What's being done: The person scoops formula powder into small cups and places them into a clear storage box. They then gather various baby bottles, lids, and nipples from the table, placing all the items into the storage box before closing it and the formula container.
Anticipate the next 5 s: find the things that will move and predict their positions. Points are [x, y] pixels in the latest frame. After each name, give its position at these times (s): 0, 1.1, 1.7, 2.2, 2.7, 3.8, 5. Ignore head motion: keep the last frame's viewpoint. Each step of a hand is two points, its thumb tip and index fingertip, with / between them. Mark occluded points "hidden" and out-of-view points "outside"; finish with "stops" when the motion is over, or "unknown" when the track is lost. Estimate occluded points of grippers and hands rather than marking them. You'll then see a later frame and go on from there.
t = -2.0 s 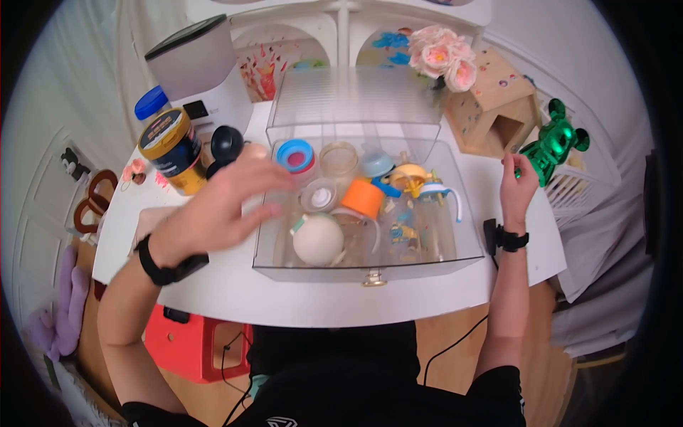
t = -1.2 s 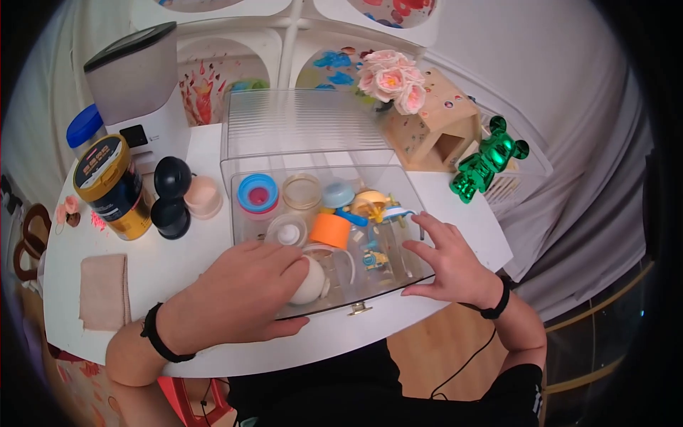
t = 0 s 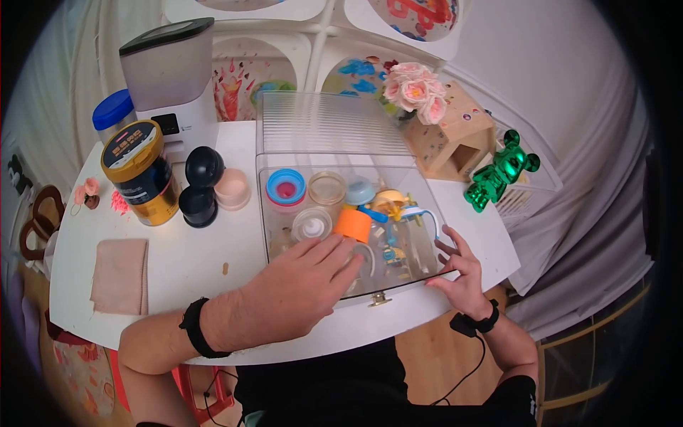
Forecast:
blue bottle ring: [285, 186] [285, 186] [285, 186] [285, 186] [285, 186] [275, 160] [276, 210]
left hand: [324, 309]/[356, 260] [313, 286]/[350, 271] [311, 276]/[347, 263] [315, 282]/[348, 261] [318, 287]/[351, 264] [315, 279]/[331, 251] [317, 288]/[341, 255]
right hand: [422, 286]/[440, 275] [419, 282]/[438, 274] [415, 274]/[436, 266] [414, 269]/[434, 261] [432, 244]/[445, 213] [278, 172]/[277, 149] [283, 226]/[279, 201]

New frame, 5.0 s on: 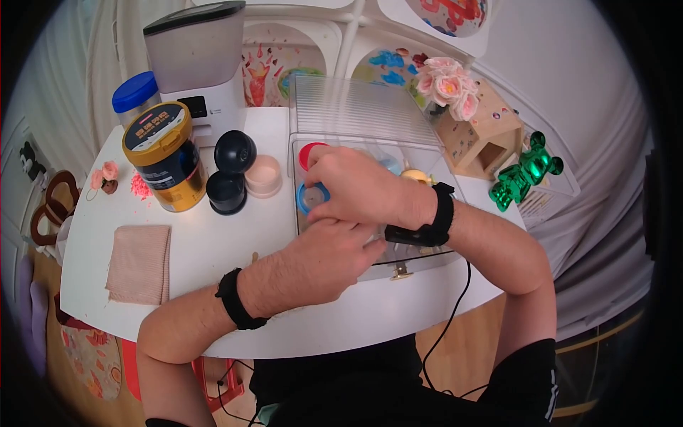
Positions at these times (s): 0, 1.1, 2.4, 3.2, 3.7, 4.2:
left hand: [350, 279]/[377, 246] [347, 273]/[378, 245] [345, 268]/[379, 243] [361, 260]/[383, 230] [367, 255]/[388, 230] [301, 166]/[295, 128]
right hand: [319, 214]/[316, 188] [321, 212]/[321, 186] [310, 211]/[314, 180] [426, 126]/[426, 122] [449, 159]/[452, 138] [449, 169]/[450, 160]

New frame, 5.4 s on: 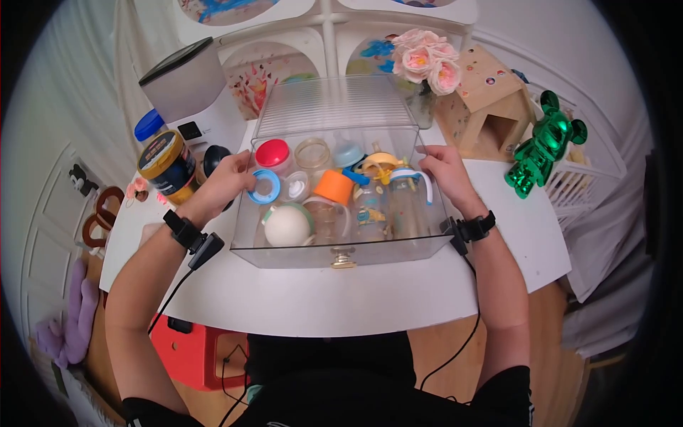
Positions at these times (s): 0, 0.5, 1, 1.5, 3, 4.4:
left hand: [253, 187]/[263, 164] [257, 176]/[262, 157] [251, 154]/[256, 152] [252, 152]/[253, 132] [249, 148]/[251, 142] [353, 181]/[339, 176]
right hand: [422, 162]/[412, 154] [421, 159]/[410, 146] [419, 153]/[416, 145] [419, 152]/[417, 133] [419, 148]/[419, 139] [421, 156]/[416, 135]

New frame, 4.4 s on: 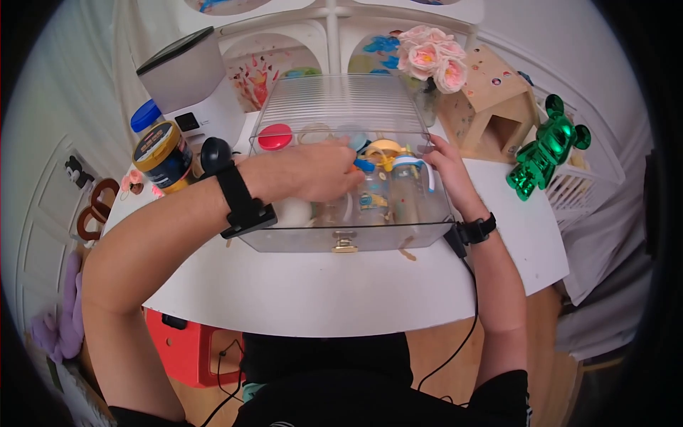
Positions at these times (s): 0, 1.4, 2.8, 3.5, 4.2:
bottle with white and green dome lid: [291, 209] [291, 209] [295, 195] [294, 191] [296, 190]
left hand: [357, 177]/[342, 172] [307, 181]/[313, 163] [284, 216]/[301, 175] [276, 202]/[298, 172] [283, 196]/[295, 172]

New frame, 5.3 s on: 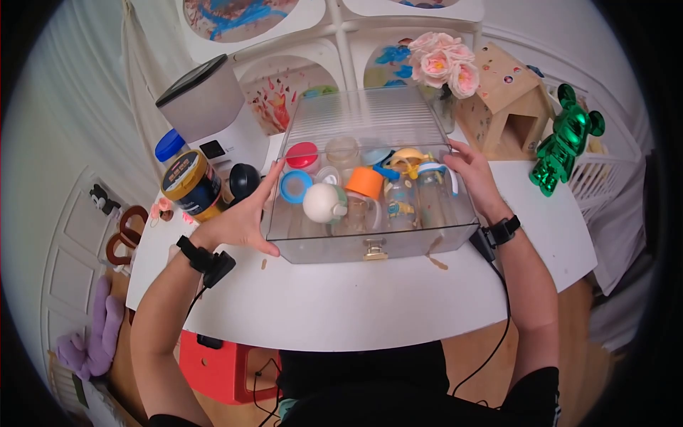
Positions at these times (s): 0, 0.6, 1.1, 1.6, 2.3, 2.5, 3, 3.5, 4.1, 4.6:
clear plastic drawer with gold handle: [369, 194] [366, 180] [365, 176] [367, 177] [368, 177] [367, 178] [366, 175] [369, 178] [365, 175] [365, 166]
blue bottle ring: [296, 186] [296, 186] [296, 186] [296, 186] [296, 186] [296, 186] [302, 161] stops
left hand: [280, 267]/[279, 159] [285, 233]/[273, 148] [291, 222]/[281, 155] [293, 228]/[285, 158] [310, 222]/[305, 161] [309, 225]/[301, 168] [304, 228]/[302, 157] [285, 233]/[285, 151] [281, 224]/[283, 152] [289, 211]/[283, 160]
right hand: [445, 158]/[443, 142] [443, 149]/[442, 146] [438, 158]/[442, 141] [437, 163]/[440, 138] [438, 166]/[441, 138] [440, 167]/[440, 137] [444, 171]/[442, 137] [444, 168]/[441, 140] [453, 208]/[445, 135] [446, 183]/[446, 131]

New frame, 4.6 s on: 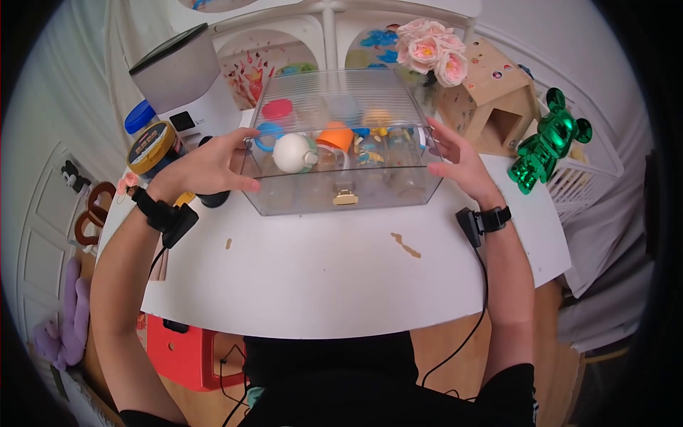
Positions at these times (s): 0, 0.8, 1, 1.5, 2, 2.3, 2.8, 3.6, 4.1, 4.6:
left hand: [258, 189]/[255, 135] [283, 193]/[302, 142] [288, 189]/[305, 135] [294, 194]/[297, 141] [297, 192]/[310, 140] [299, 192]/[312, 144] [295, 182]/[304, 125] [285, 178]/[283, 148] [267, 177]/[256, 156] [287, 214]/[280, 198]
right hand: [426, 170]/[429, 118] [416, 181]/[422, 117] [416, 181]/[422, 117] [418, 177]/[422, 118] [420, 174]/[422, 122] [419, 175]/[423, 124] [410, 171]/[419, 123] [416, 159]/[433, 134] [409, 162]/[437, 145] [447, 144]/[456, 144]

